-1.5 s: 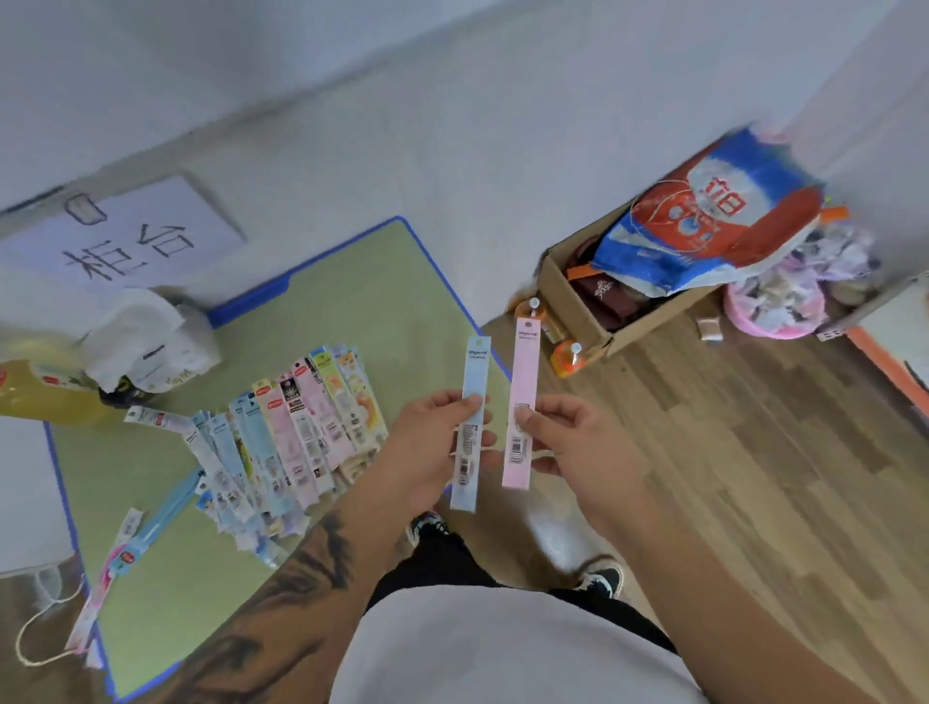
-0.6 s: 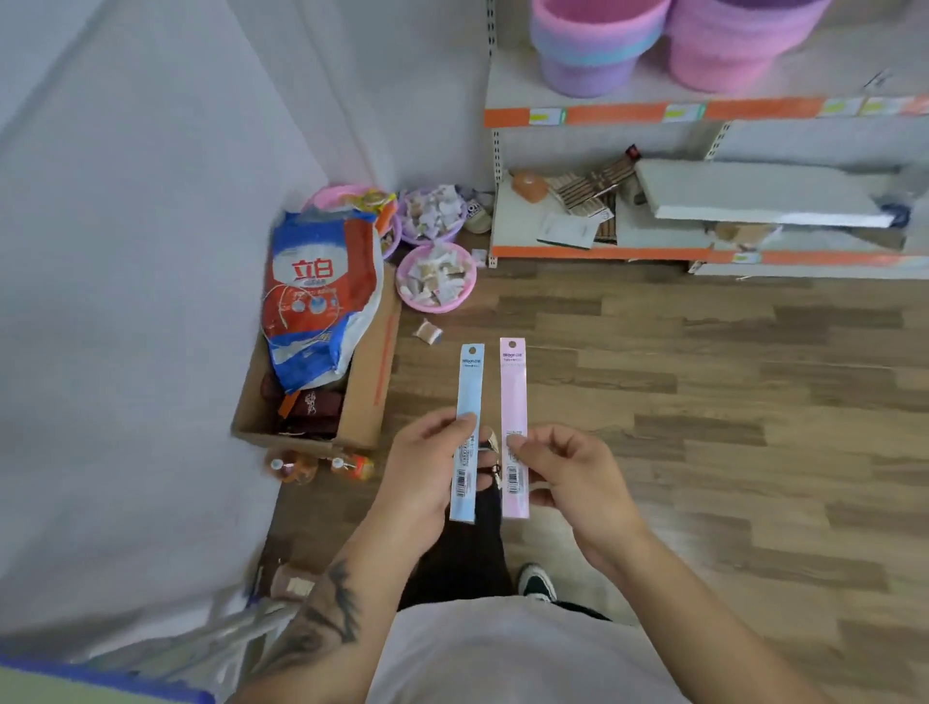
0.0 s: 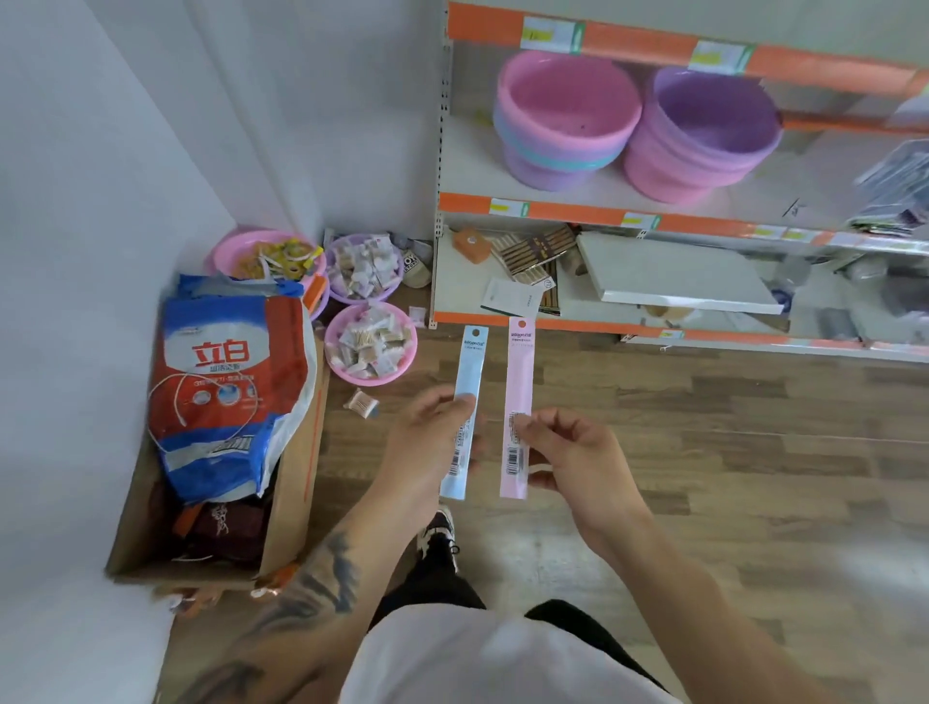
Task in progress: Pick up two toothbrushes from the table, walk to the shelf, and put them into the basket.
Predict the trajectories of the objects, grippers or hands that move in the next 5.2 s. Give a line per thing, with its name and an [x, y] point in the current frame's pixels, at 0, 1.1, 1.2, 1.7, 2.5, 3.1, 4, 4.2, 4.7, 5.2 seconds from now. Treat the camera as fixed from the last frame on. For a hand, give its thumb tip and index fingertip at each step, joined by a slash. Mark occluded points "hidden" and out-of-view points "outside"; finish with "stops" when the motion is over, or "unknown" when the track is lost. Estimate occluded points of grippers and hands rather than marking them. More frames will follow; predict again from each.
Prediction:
light blue toothbrush pack: [464, 412] outside outside outside outside outside outside outside outside outside
pale pink toothbrush pack: [518, 408] outside outside outside outside outside stops
left hand: [471, 399]/[477, 393] outside outside outside outside outside outside outside outside outside
right hand: [517, 420]/[517, 439] outside outside outside outside outside outside outside outside outside

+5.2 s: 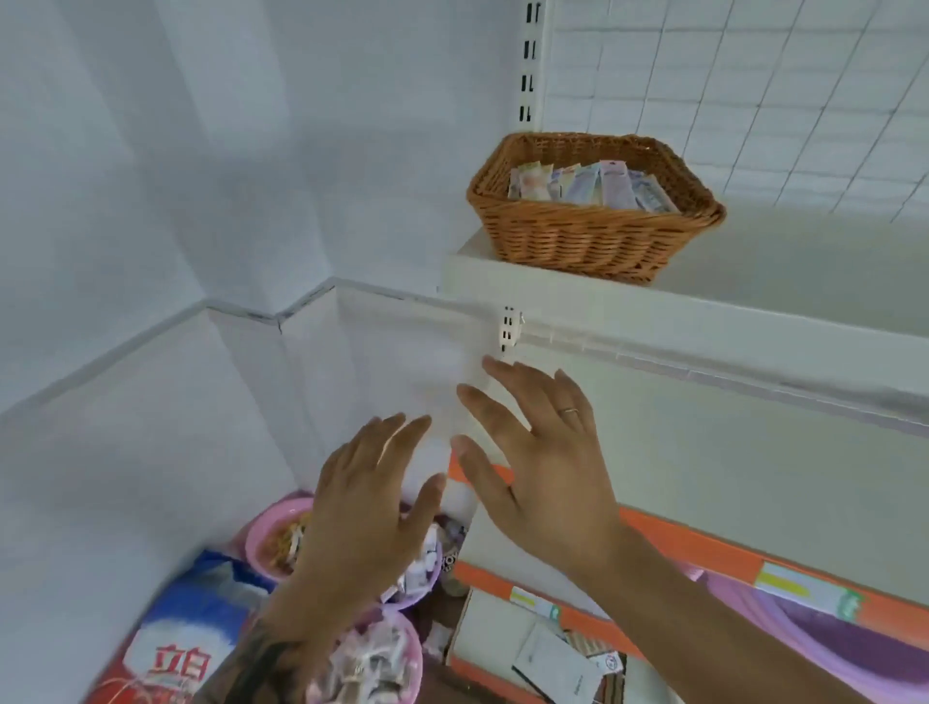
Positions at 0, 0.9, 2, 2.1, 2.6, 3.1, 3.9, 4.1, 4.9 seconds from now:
left hand: [438, 474]/[423, 422] outside unknown
right hand: [465, 432]/[468, 389] outside unknown

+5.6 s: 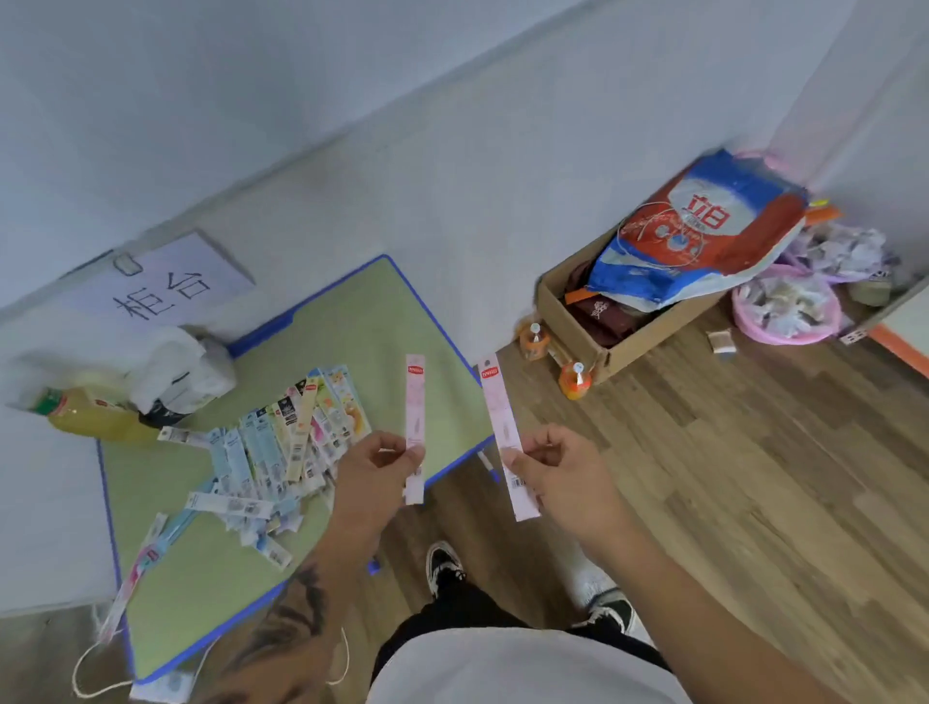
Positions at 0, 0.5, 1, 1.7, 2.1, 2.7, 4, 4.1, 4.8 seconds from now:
pink toothbrush pack with red logo: [507, 438] [865, 460] outside outside outside outside hidden hidden hidden
pink toothbrush pack with red logo: [415, 428] [768, 411] outside outside outside outside outside outside hidden
left hand: [420, 448]/[411, 457] [771, 436]/[767, 432] outside outside outside outside unknown
right hand: [503, 451]/[515, 458] [854, 469]/[859, 486] outside outside outside outside unknown

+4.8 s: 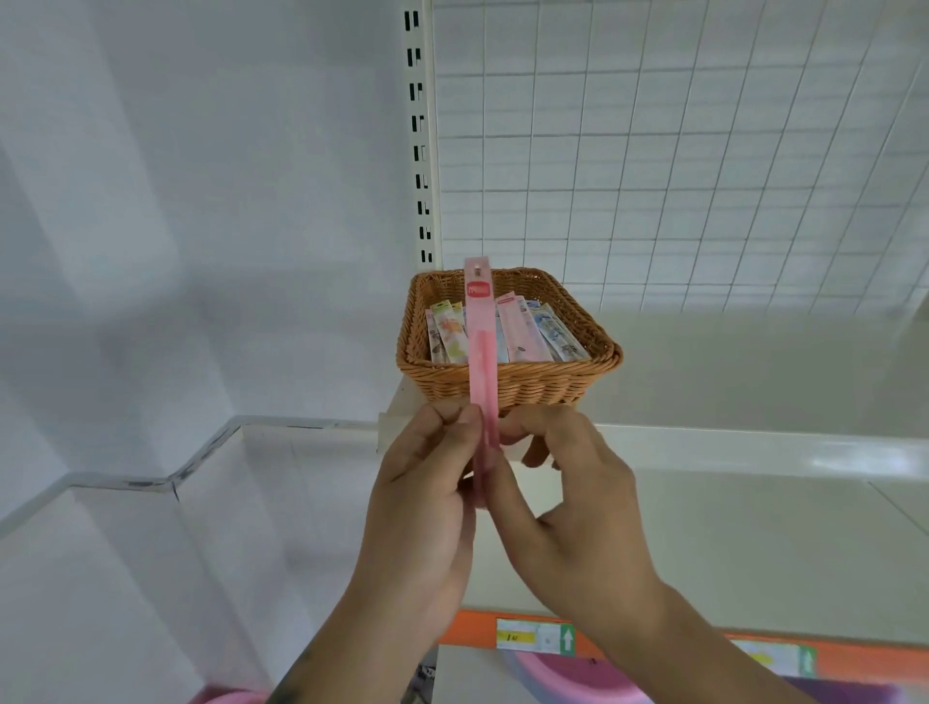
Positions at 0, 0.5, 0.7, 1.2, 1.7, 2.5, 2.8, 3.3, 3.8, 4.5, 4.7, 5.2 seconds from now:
pink toothbrush pack with red logo: [483, 380] [479, 275] [473, 328] hidden hidden hidden hidden hidden hidden hidden hidden hidden
left hand: [474, 416]/[504, 418] [461, 506]/[430, 420] [463, 521]/[426, 425] [412, 494]/[381, 418] outside unknown
right hand: [492, 452]/[498, 428] [495, 284]/[479, 281] [487, 341]/[482, 346] [437, 359]/[456, 341] outside unknown

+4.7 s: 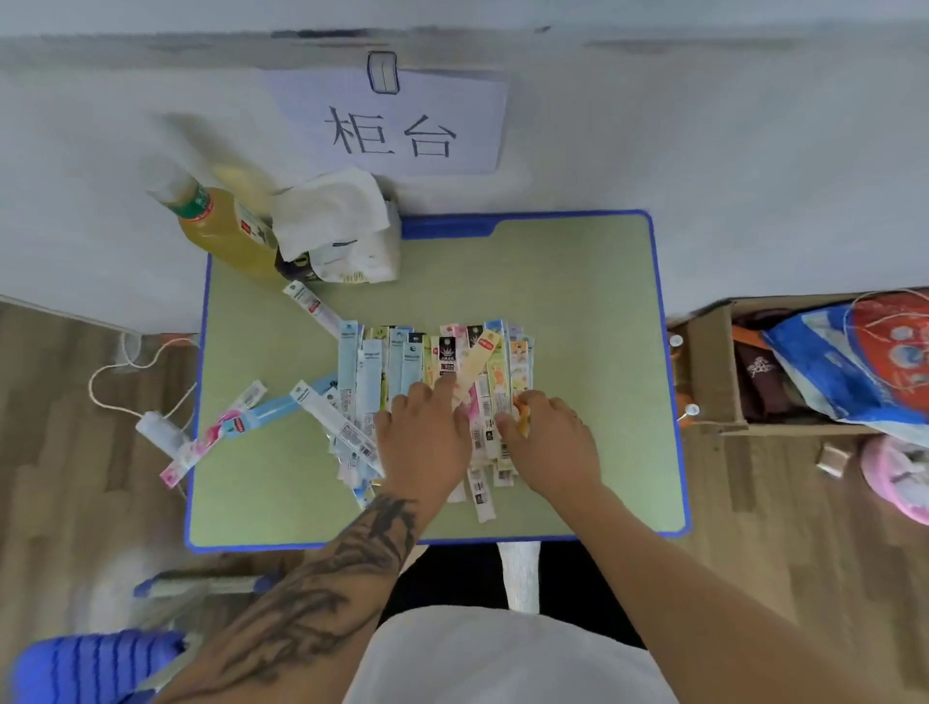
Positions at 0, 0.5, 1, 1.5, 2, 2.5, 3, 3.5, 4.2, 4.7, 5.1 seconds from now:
yellow toothbrush pack with red logo: [472, 367] [447, 391] [576, 449] outside outside outside outside outside hidden hidden hidden
green toothbrush pack with footprint design: [499, 385] [511, 399] [644, 481] outside outside outside outside outside hidden hidden hidden
left hand: [462, 406]/[449, 373] [458, 417]/[450, 416] [582, 467]/[596, 477] outside outside outside outside outside unknown
right hand: [501, 415]/[518, 404] [511, 418]/[523, 426] [644, 469]/[656, 466] outside outside outside outside outside unknown

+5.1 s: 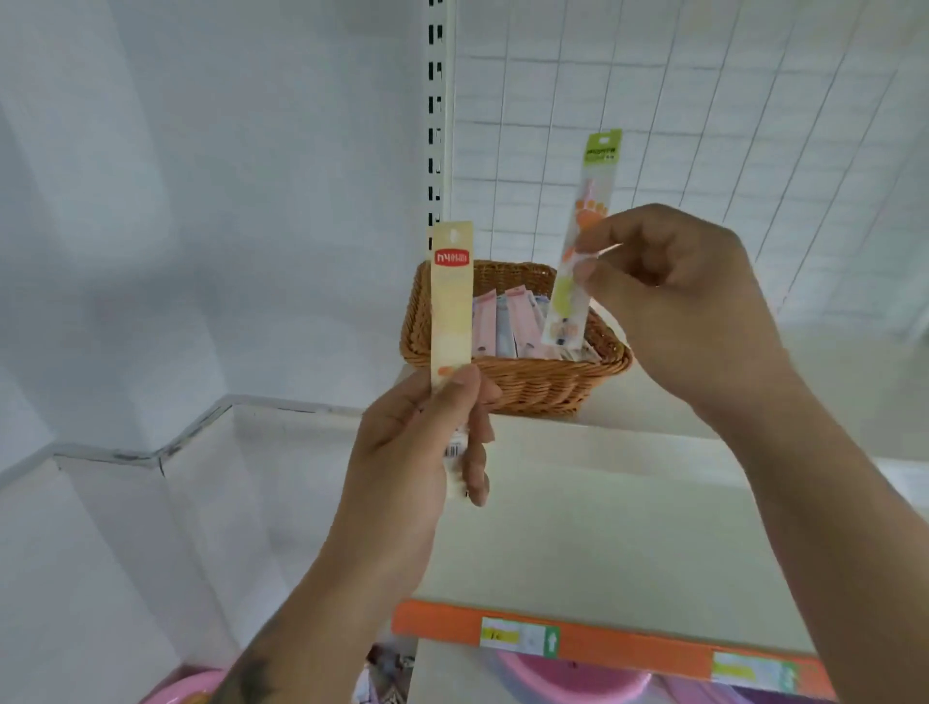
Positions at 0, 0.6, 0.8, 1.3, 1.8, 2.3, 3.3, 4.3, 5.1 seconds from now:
yellow toothbrush pack with red logo: [451, 356] [470, 381] [482, 384] [531, 309] [537, 323] [545, 314] hidden hidden hidden
green toothbrush pack with footprint design: [581, 240] [544, 316] [544, 316] hidden hidden hidden hidden hidden hidden
left hand: [482, 376]/[499, 406] [441, 363]/[509, 409] [479, 395]/[513, 420] [489, 425]/[495, 402] [473, 515]/[454, 429] [464, 524]/[450, 438] unknown
right hand: [587, 264]/[578, 252] [565, 294]/[551, 293] [543, 360]/[542, 349] [523, 383]/[542, 326] [547, 330]/[539, 326] [496, 419]/[508, 364] unknown

